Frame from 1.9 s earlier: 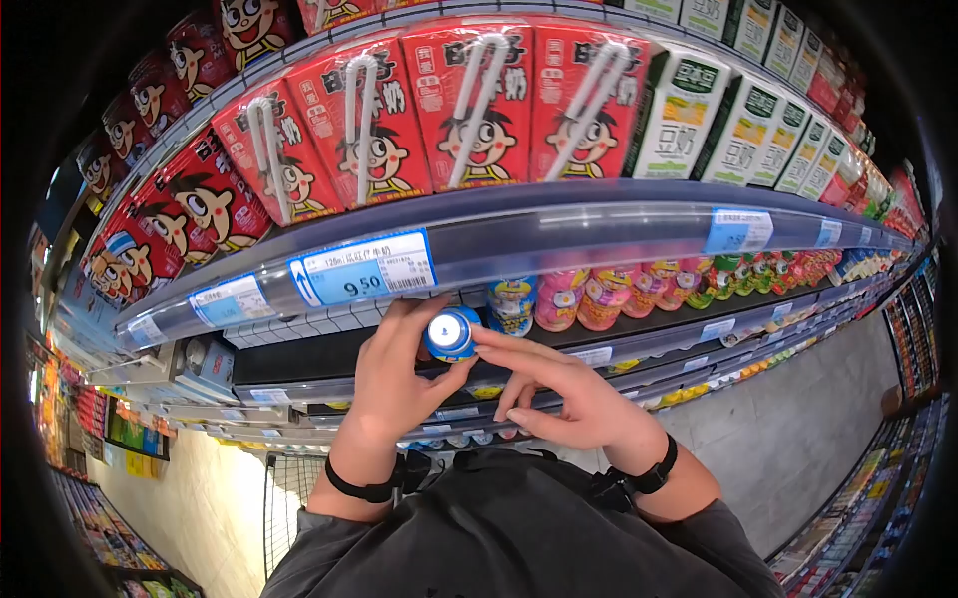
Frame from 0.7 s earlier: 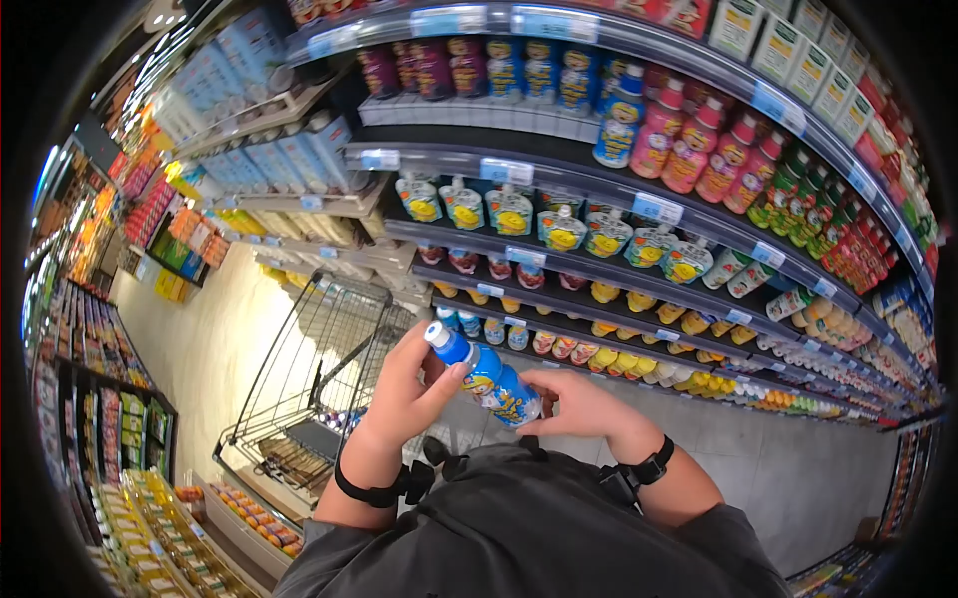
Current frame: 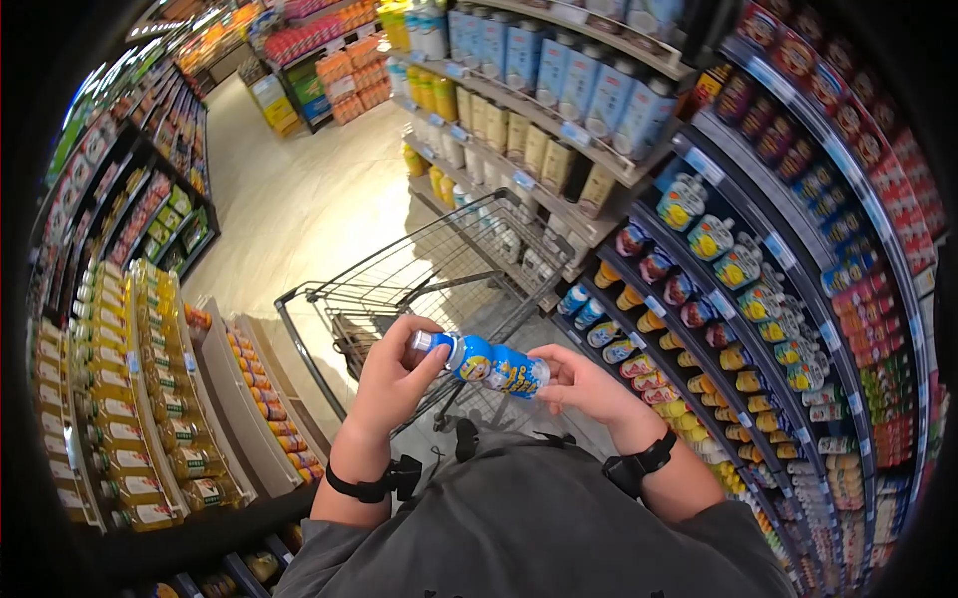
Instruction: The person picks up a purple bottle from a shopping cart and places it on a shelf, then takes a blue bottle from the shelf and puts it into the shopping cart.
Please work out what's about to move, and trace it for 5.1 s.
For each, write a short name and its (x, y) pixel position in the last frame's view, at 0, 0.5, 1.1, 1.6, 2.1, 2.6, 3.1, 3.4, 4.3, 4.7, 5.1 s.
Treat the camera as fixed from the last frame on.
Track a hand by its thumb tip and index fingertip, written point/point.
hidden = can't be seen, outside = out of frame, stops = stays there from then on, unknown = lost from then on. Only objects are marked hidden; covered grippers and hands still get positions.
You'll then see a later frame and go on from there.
blue Pororo drink bottle: (488, 365) (386, 368) (368, 354) (418, 312) (438, 323) (444, 334) stops
left hand: (445, 349)/(437, 336) (318, 364)/(323, 357) (316, 356)/(315, 349) (395, 298)/(385, 299) (436, 308)/(425, 311) (446, 325)/(435, 327) (438, 320)/(433, 326) (414, 316)/(411, 315) (378, 328)/(375, 340) (461, 313)/(455, 323) (621, 327)/(611, 330)
right hand: (536, 398)/(522, 362) (414, 357)/(405, 358) (386, 330)/(382, 335) (430, 282)/(420, 291) (445, 309)/(443, 310) (448, 326)/(447, 327) (454, 319)/(453, 323) (474, 297)/(473, 304) (563, 354)/(562, 373) (632, 403)/(623, 418) (696, 443)/(689, 445)

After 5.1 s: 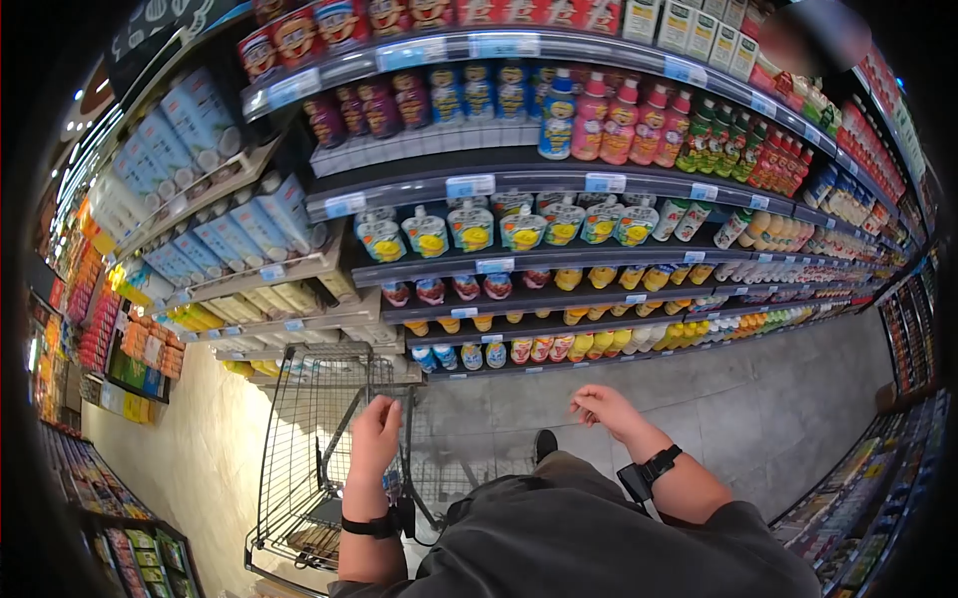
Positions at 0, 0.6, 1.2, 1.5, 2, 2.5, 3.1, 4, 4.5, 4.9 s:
blue Pororo drink bottle: (557, 118) (557, 118) (557, 118) (557, 118) (557, 124) (563, 130) (586, 287) (367, 498) (332, 570) (318, 563)
left hand: (397, 406)/(396, 411) (517, 301)/(513, 293) (526, 188)/(521, 172) (537, 133)/(524, 113) (555, 131)/(539, 110) (571, 146)/(560, 103) (610, 289)/(581, 255) (344, 529)/(321, 511) outside/(313, 589) (311, 590)/(299, 579)
right hand: (577, 398)/(574, 405) (668, 331)/(663, 332) (621, 247)/(603, 221) (601, 174)/(586, 133) (592, 154)/(576, 104) (619, 181)/(594, 126) (605, 331)/(585, 303) (416, 499)/(388, 474) (345, 563)/(335, 550) (326, 552)/(320, 541)

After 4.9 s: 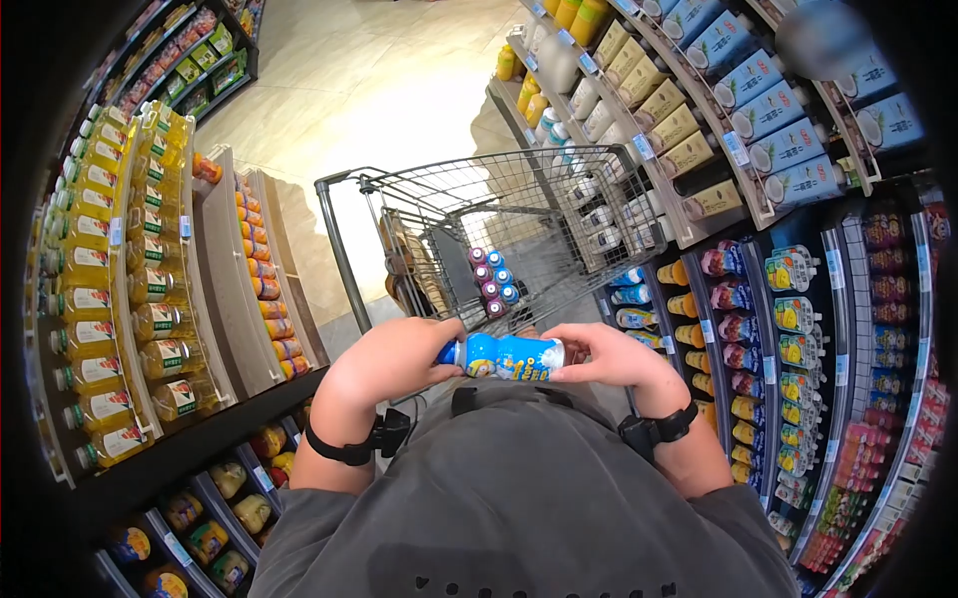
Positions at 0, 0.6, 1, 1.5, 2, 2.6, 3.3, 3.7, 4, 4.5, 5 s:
blue Pororo drink bottle: (501, 357) (505, 218) (491, 228) (491, 241) stops
blue Pororo drink bottle: (509, 293) (509, 293) (509, 293) (509, 293) (509, 293) (509, 297) (520, 260) (500, 269) (517, 313) (674, 353) (781, 432)
left hand: (459, 373)/(457, 342) (504, 206)/(487, 206) (494, 222)/(479, 225) (490, 241)/(477, 242) (493, 239)/(486, 245) (512, 299)/(499, 310) (518, 260)/(504, 269) (466, 237)/(467, 243) (503, 262)/(493, 262) (650, 387)/(653, 343) (764, 448)/(777, 417)
right hand: (552, 379)/(539, 348) (526, 224)/(514, 224) (510, 234)/(504, 235) (505, 246)/(498, 248) (521, 269)/(517, 277) (508, 292)/(508, 299) (521, 250)/(526, 264) (524, 281)/(500, 287) (528, 347)/(506, 331) (658, 387)/(643, 358) (760, 451)/(763, 427)

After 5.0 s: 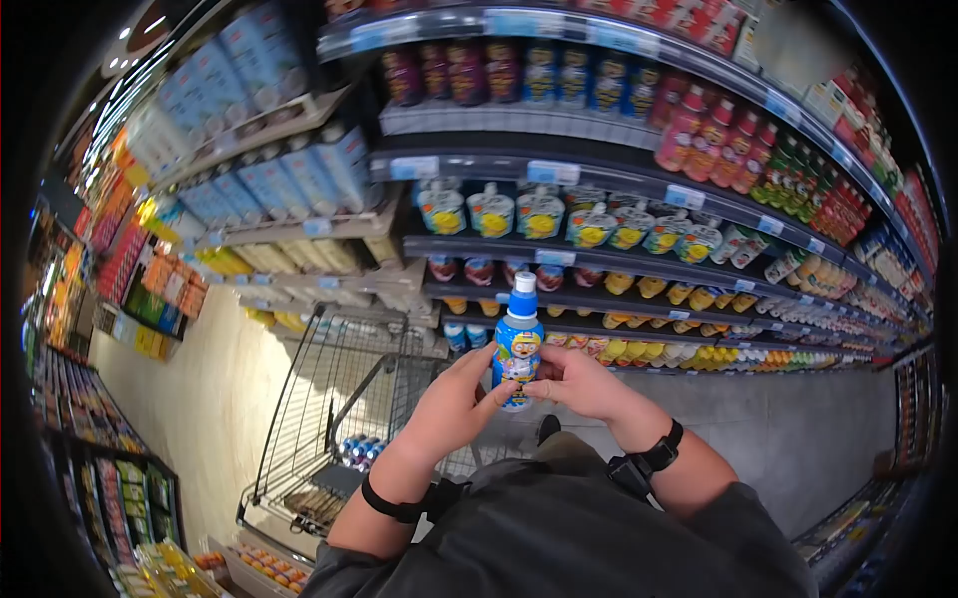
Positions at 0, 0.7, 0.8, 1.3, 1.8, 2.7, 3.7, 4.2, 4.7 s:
blue Pororo drink bottle: (518, 347) (678, 174) (677, 154) (656, 117) (649, 123) stops
left hand: (511, 390)/(498, 345) (663, 218)/(648, 177) (664, 196)/(648, 154) (644, 149)/(626, 117) (639, 153)/(618, 125) (635, 159)/(621, 129) (587, 186)/(586, 180) (595, 220)/(595, 215) (513, 256)/(512, 251)
right hand: (523, 389)/(513, 361) (673, 221)/(671, 186) (672, 200)/(672, 168) (659, 149)/(662, 129) (661, 159)/(659, 141) (665, 176)/(665, 143) (738, 322)/(733, 323) (726, 327)/(724, 330) (689, 321)/(686, 322)

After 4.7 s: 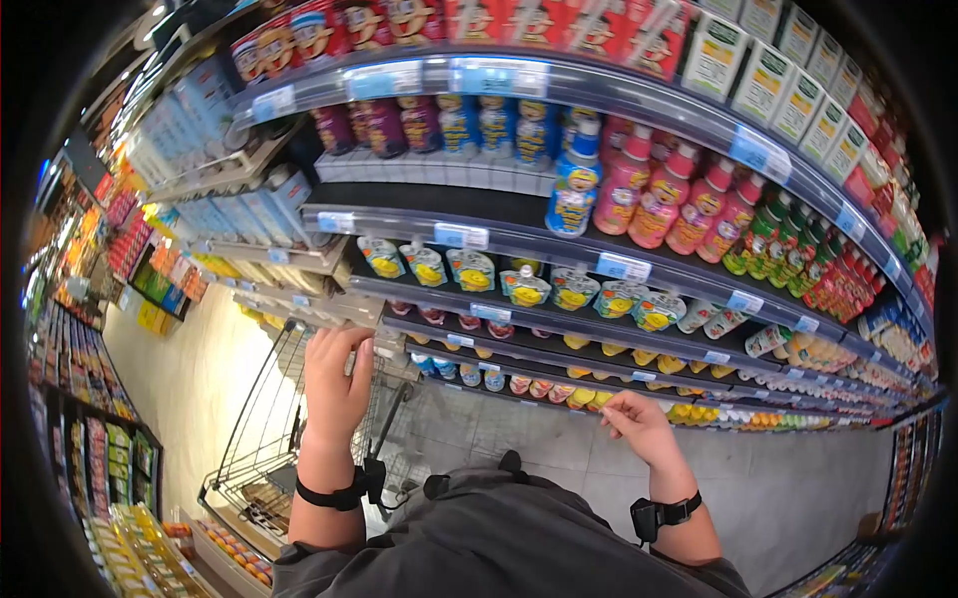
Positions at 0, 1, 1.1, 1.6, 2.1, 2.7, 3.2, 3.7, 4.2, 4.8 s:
blue Pororo drink bottle: hidden (331, 460) (331, 460) (331, 460) (331, 460) (331, 460) (331, 460) (332, 455) (307, 455) (252, 504)
left hand: (367, 343)/(369, 337) (188, 549)/(189, 545) (190, 556)/(190, 552) (197, 555)/(195, 552) (180, 528)/(178, 525) (312, 486)/(314, 487) (329, 465)/(335, 469) (330, 456)/(339, 467) (306, 459)/(313, 469) (243, 509)/(252, 518)
right hand: (606, 412)/(603, 412) (294, 517)/(297, 515) (281, 524)/(284, 522) (269, 520)/(271, 518) (231, 468)/(235, 468) (302, 451)/(305, 456) (339, 457)/(344, 463) (334, 458)/(339, 456) (320, 459)/(313, 453) (267, 508)/(260, 500)

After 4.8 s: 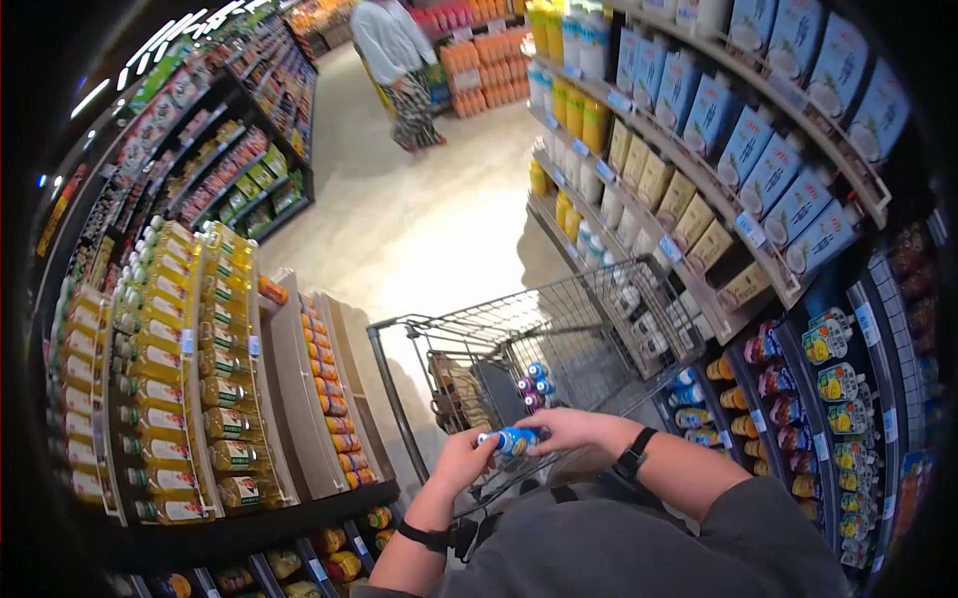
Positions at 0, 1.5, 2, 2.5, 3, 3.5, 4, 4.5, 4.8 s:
blue Pororo drink bottle: (515, 440) (820, 563) (869, 533) hidden hidden hidden hidden (921, 433) (921, 432)
left hand: (496, 436)/(493, 450) (801, 578)/(795, 566) (845, 555)/(851, 533) (899, 476)/(917, 453) (908, 442)/(918, 417) (906, 447)/(915, 420) stops
right hand: (531, 456)/(515, 431) (800, 582)/(794, 573) (851, 556)/(862, 532) unknown

